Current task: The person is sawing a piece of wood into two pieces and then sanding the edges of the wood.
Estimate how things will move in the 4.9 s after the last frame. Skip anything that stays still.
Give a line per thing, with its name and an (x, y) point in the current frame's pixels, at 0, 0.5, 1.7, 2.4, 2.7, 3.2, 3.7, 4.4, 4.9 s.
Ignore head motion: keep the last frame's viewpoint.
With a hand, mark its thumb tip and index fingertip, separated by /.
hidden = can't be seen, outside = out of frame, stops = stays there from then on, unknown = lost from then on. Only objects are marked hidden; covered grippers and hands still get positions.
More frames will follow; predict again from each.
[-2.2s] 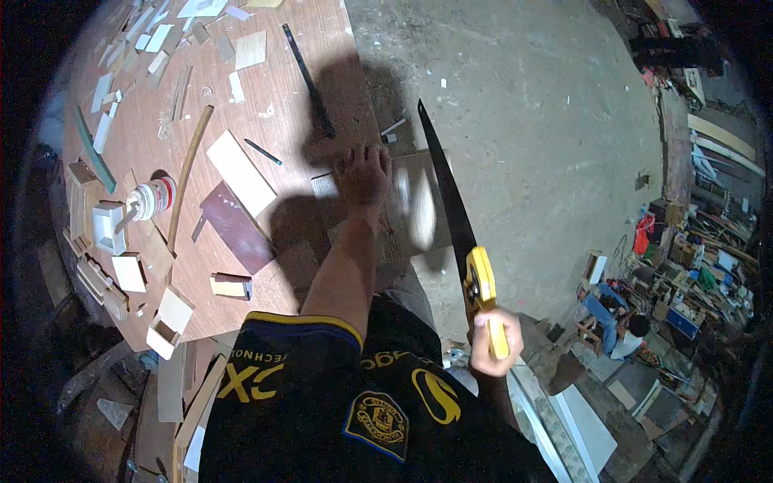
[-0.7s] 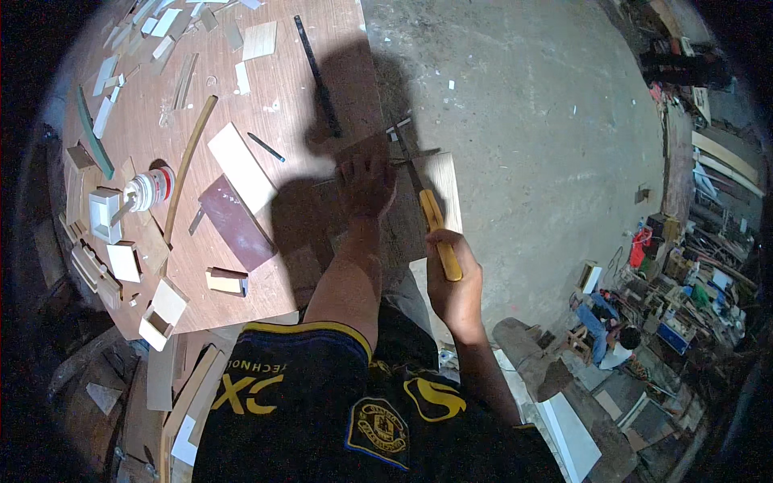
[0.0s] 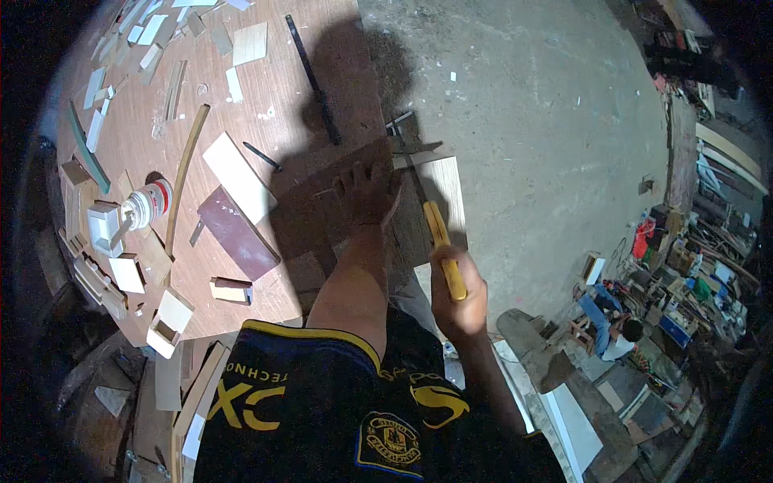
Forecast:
hand saw with yellow handle: (429, 208) (493, 291) (427, 189) (430, 194) (427, 196) (424, 184) (427, 200) (436, 216) (429, 202)
right hand: (436, 264)/(437, 255) (502, 377)/(508, 376) (438, 241)/(439, 235) (439, 247)/(441, 243) (436, 249)/(438, 244) (434, 237)/(434, 230) (439, 257)/(440, 245) (444, 283)/(446, 267) (438, 264)/(442, 249)

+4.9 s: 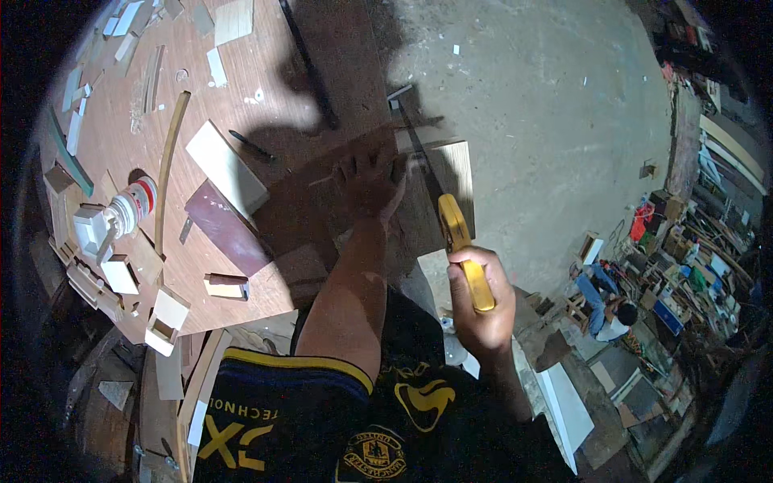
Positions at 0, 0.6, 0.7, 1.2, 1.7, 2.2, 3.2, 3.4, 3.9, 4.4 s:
hand saw with yellow handle: (443, 202) (440, 195) (449, 206) (445, 192) (445, 202) (448, 188) (443, 181) (455, 181) (456, 199) (445, 187)
right hand: (451, 270)/(457, 255) (451, 264)/(454, 245) (459, 276)/(464, 261) (457, 254)/(458, 241) (456, 273)/(461, 256) (459, 251)/(464, 237) (459, 244)/(462, 226) (471, 241)/(474, 225) (475, 267)/(479, 249) (461, 255)/(463, 237)

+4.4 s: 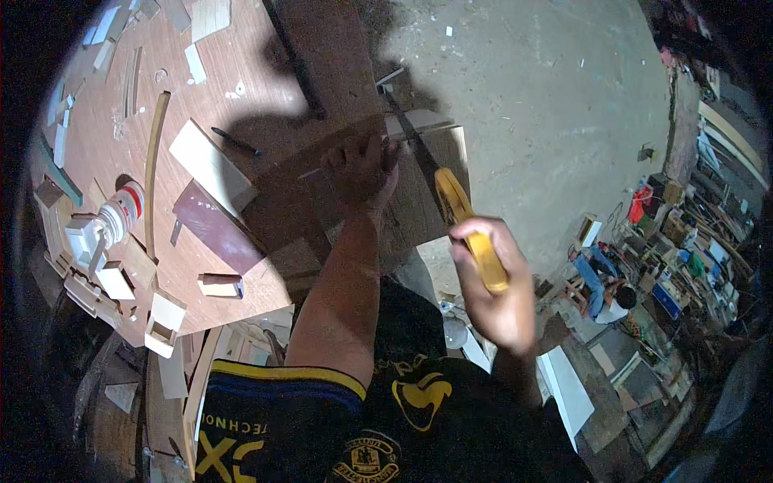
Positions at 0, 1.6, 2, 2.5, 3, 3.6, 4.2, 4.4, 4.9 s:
hand saw with yellow handle: (441, 179) (454, 196) (454, 209) (458, 224) (456, 209) (442, 189) (450, 191) (450, 210) (454, 196)
right hand: (458, 251)/(460, 232) (472, 266)/(473, 253) (470, 295)/(476, 273) (471, 281)/(488, 234) (469, 285)/(496, 231) (459, 259)/(479, 215) (462, 264)/(476, 222) (460, 272)/(484, 221) (467, 272)/(486, 226)

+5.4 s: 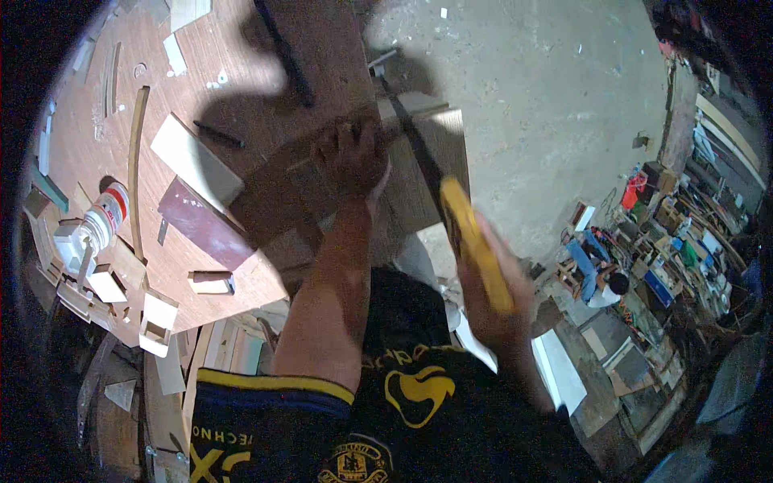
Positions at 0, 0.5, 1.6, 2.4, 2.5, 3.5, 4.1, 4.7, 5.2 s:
hand saw with yellow handle: (447, 190) (441, 168) (428, 152) (457, 213) (452, 206) (446, 220) (437, 214) (442, 192) (446, 221)
left hand: (380, 138)/(370, 126) (379, 137)/(371, 123) (368, 158)/(360, 133) (365, 139)/(349, 116) (367, 138)/(351, 115) (372, 146)/(357, 119) (368, 147)/(350, 123) (374, 144)/(355, 120) (374, 140)/(356, 115)
right hand: (458, 265)/(474, 221) (458, 260)/(479, 211) (437, 191)/(449, 157) (455, 273)/(471, 230) (453, 265)/(470, 221) (453, 279)/(469, 234) (449, 290)/(466, 239) (452, 263)/(468, 219) (460, 287)/(471, 244)

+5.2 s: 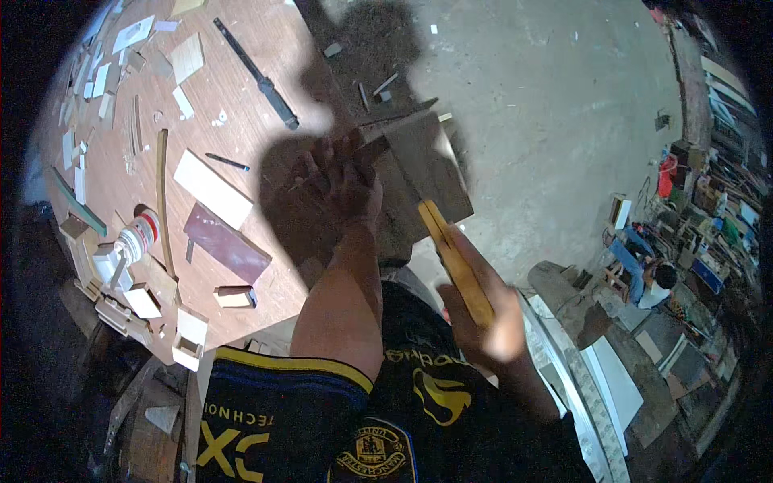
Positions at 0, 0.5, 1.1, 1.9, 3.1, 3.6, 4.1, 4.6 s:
hand saw with yellow handle: (425, 209) (433, 204) (416, 206) (430, 215) (434, 202) (435, 174) (409, 156) (407, 154)
thin plywood board: (389, 187) (387, 187) (382, 192) (394, 189) (379, 192) (379, 189) (377, 197) (382, 213)
left hand: (365, 152)/(346, 132) (368, 158)/(349, 144) (362, 155)/(342, 135) (366, 160)/(350, 138) (370, 159)/(352, 136) (379, 156)/(366, 138) (383, 162)/(373, 148) (373, 154)/(354, 133)
right hand: (450, 277)/(456, 230) (444, 273)/(453, 226) (438, 272)/(445, 221) (448, 297)/(462, 239) (453, 266)/(465, 212) (450, 240)/(460, 190) (434, 198)/(443, 161) (418, 184)/(424, 150)

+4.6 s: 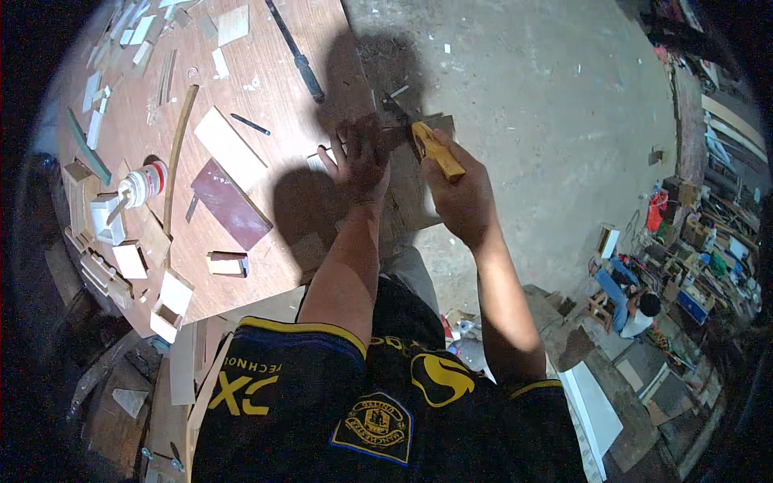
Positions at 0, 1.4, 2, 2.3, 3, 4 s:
hand saw with yellow handle: (419, 134) (416, 151) (419, 144) stops
left hand: (384, 145)/(370, 122) (388, 144)/(370, 129) (393, 157)/(384, 133) (418, 265)/(424, 261) (421, 253)/(426, 240) (417, 267)/(417, 260)
right hand: (426, 160)/(434, 134) (429, 193)/(434, 160) (427, 185)/(436, 154) stops

